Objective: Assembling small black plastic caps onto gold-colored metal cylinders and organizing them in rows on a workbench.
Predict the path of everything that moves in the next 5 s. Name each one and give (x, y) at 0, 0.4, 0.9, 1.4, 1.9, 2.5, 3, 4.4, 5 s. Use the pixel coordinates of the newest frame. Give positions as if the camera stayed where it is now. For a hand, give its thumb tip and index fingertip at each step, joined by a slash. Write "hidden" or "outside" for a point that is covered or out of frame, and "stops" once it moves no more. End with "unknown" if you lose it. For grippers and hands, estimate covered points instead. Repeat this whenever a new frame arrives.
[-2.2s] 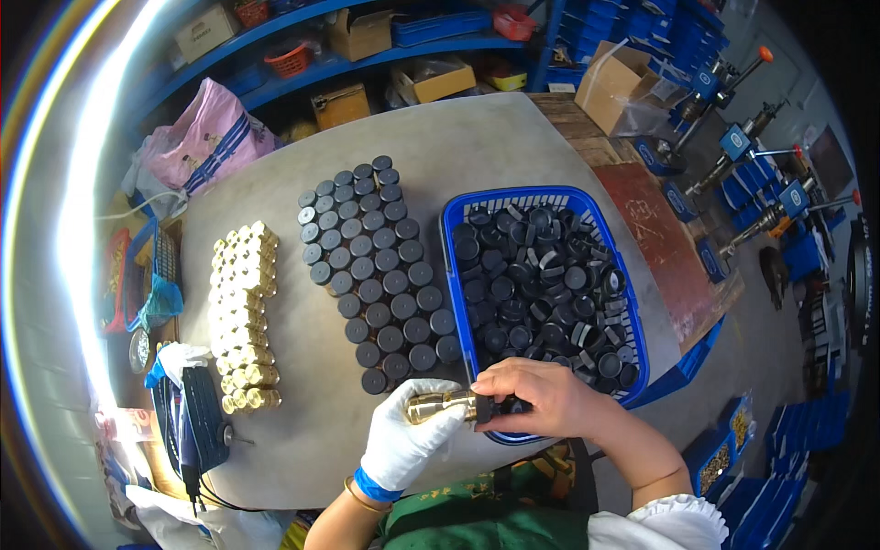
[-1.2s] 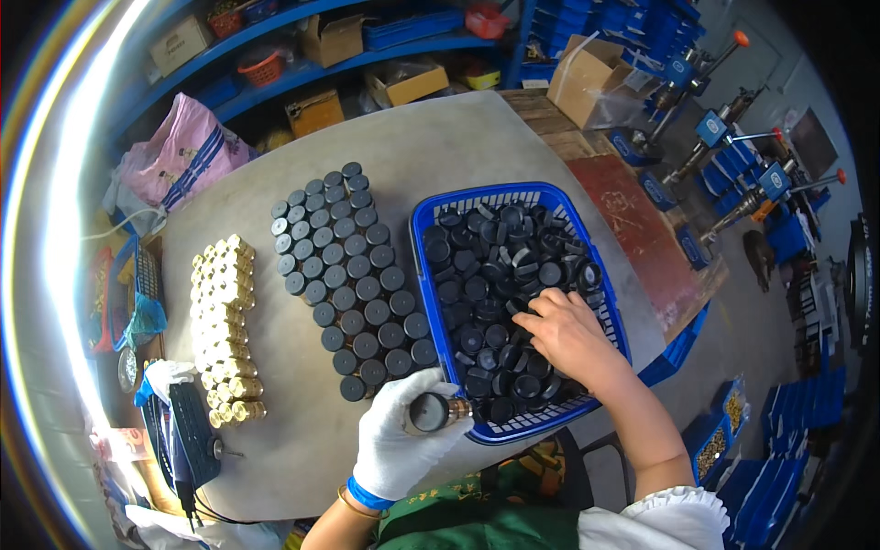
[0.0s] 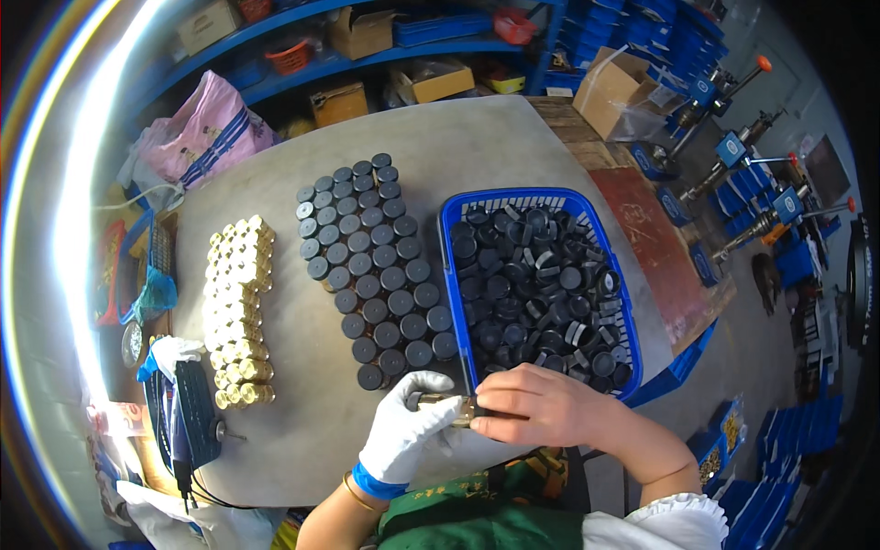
gold metal cylinder: (444, 407) (449, 414) (311, 307) (331, 307) stops
gold metal cylinder: hidden hidden hidden hidden (264, 292) (441, 388) (447, 400) (459, 417) (472, 425)
black plastic cap: (413, 403) (413, 414) (297, 318) (321, 293) stops
black plastic cap: (483, 408) (489, 413) (325, 300) hidden hidden hidden hidden hidden hidden
black plastic cap: hidden hidden hidden hidden (497, 301) (481, 382) (485, 395) (499, 416) (492, 413)
left hand: (460, 409)/(441, 386) (469, 424)/(443, 389) (327, 319)/(284, 284) (303, 295)/(275, 264) (279, 300)/(262, 278) (443, 391)/(442, 372) (470, 410)/(458, 385) (477, 421)/(475, 410) (496, 437)/(478, 389)
right hand: (494, 430)/(478, 413) (476, 434)/(490, 396) (519, 301)/(528, 300) (526, 310)/(530, 303) (497, 308)/(479, 289) (478, 407)/(463, 359) (482, 413)/(479, 385) (499, 434)/(504, 411) (572, 357)/(582, 342)

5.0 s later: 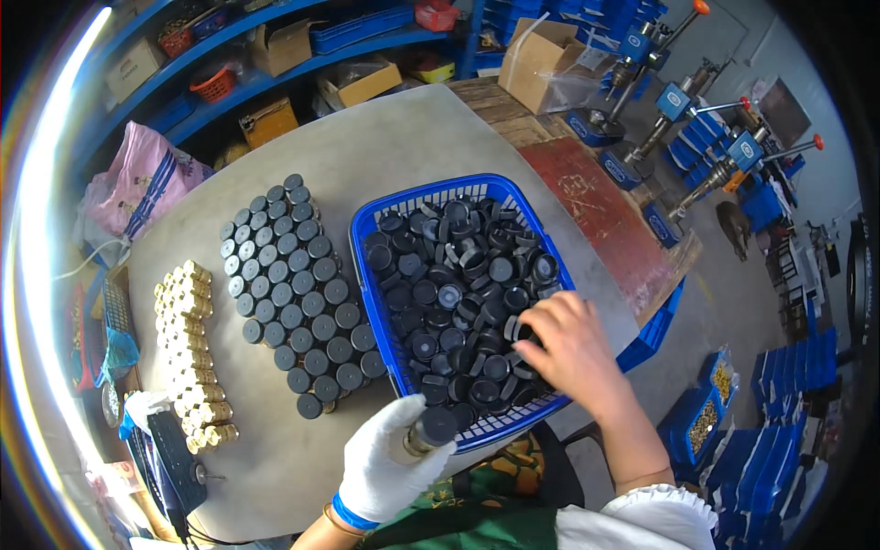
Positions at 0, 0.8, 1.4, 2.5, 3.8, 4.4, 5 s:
gold metal cylinder: (419, 440) (404, 426) (406, 439) (275, 361) stops
gold metal cylinder: hidden hidden hidden hidden (396, 425) (424, 430) (429, 427)
black plastic cap: (437, 426) (370, 432) (370, 445) (264, 349) stops
black plastic cap: hidden hidden hidden (487, 306) (429, 421) (463, 424) (438, 416)
left hand: (447, 450)/(416, 405) (421, 436)/(393, 412) (433, 456)/(397, 423) (217, 305)/(180, 277) (420, 424)/(418, 416) (449, 445)/(434, 414) (453, 441)/(430, 388)
right hand: (518, 355)/(528, 337) (451, 447)/(431, 396) (436, 433)/(441, 416) (487, 328)/(490, 287) (449, 434)/(426, 416) (451, 442)/(456, 415) (517, 338)/(538, 322)

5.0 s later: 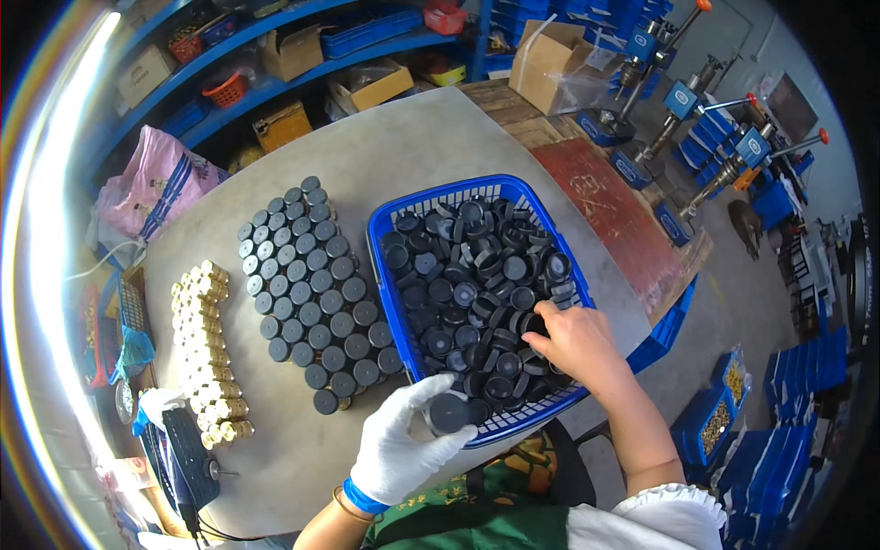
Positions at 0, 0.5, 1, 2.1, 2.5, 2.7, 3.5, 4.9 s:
gold metal cylinder: (440, 422) (414, 407) (412, 407) (411, 420) (413, 427) (406, 429) (309, 384) (297, 385)
black plastic cap: (448, 411) (377, 404) (375, 412) (376, 417) (376, 432) (368, 430) (298, 373) (285, 374)
black plastic cap: hidden hidden (458, 390) (446, 425) (450, 425) (443, 429) hidden hidden
left hand: (464, 436)/(441, 384) (415, 404)/(400, 384) (425, 414)/(399, 392) (422, 421)/(401, 401) (426, 432)/(391, 402) (424, 439)/(395, 400) (301, 386)/(261, 345) (287, 428)/(308, 417)
right hand: (526, 335)/(546, 320) (526, 348)/(538, 325) (472, 407)/(455, 374) (454, 439)/(433, 419) (452, 455)/(436, 413) (446, 442)/(444, 422) (467, 385)/(464, 377) (465, 359)/(484, 312)

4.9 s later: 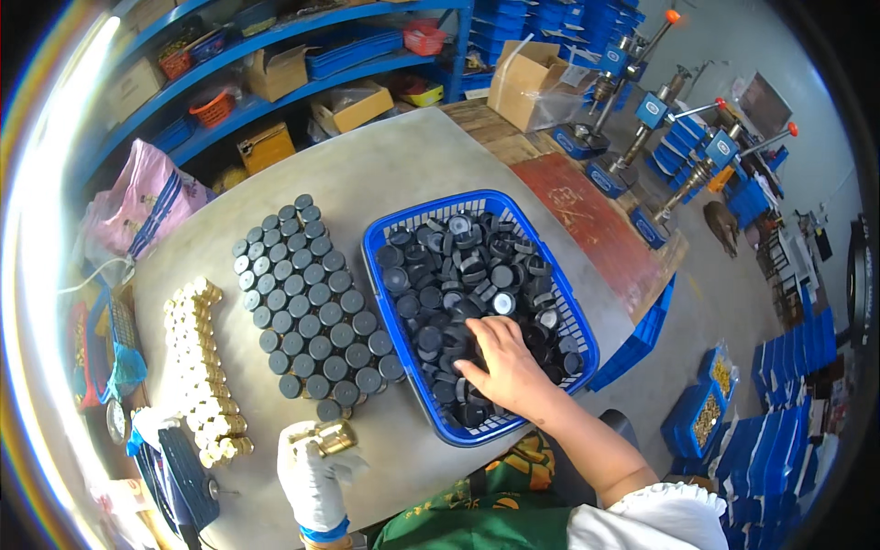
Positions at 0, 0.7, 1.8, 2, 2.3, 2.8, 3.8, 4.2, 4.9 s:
gold metal cylinder: (329, 439) (402, 437) (410, 445) (414, 445) (420, 451) (434, 460) (416, 449) (420, 453) (416, 461)
black plastic cap: hidden hidden (444, 432) (448, 437) (454, 435) (472, 448) (385, 458) (387, 462) (382, 472)
black plastic cap: hidden hidden hidden hidden hidden hidden (447, 435) (445, 443) (439, 453)
left hand: (295, 436)/(313, 426) (383, 431)/(388, 419) (425, 449)/(407, 429) (424, 445)/(415, 433) (435, 454)/(416, 433) (452, 461)/(436, 441) (431, 455)/(396, 433) (433, 457)/(396, 435) (440, 478)/(391, 441)
right hand: (462, 364)/(478, 318) (439, 360)/(439, 337) (449, 455)/(423, 417) (458, 454)/(430, 436) (459, 460)/(439, 422) (459, 464)/(466, 433) (460, 457)/(437, 417) (460, 464)/(436, 426) (430, 462)/(440, 437)

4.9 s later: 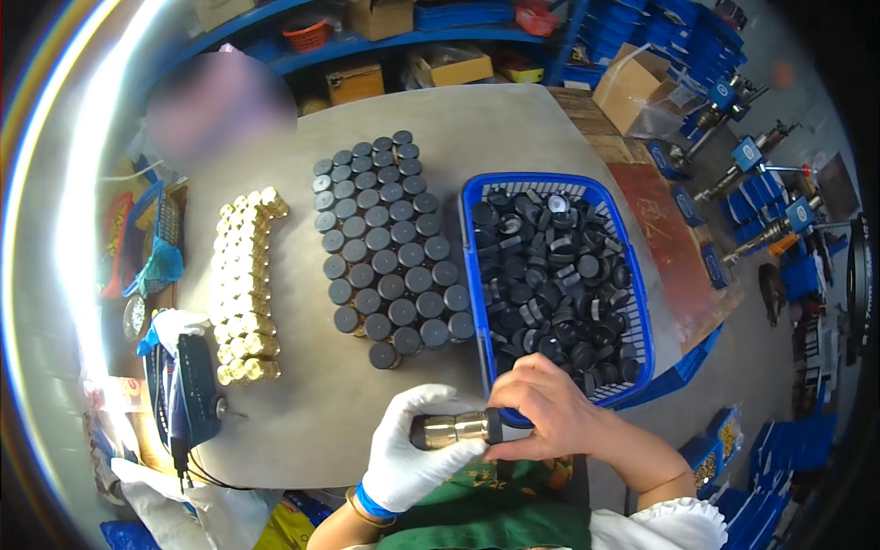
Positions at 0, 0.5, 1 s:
gold metal cylinder: (455, 429) (357, 351) (368, 360)
black plastic cap: (418, 432) (341, 357) (359, 348)
left hand: (486, 453)/(445, 402) (358, 361)/(315, 314) (282, 375)/(235, 340)
right hand: (486, 433)/(498, 409) (498, 398)/(500, 397) (571, 310)/(567, 317)

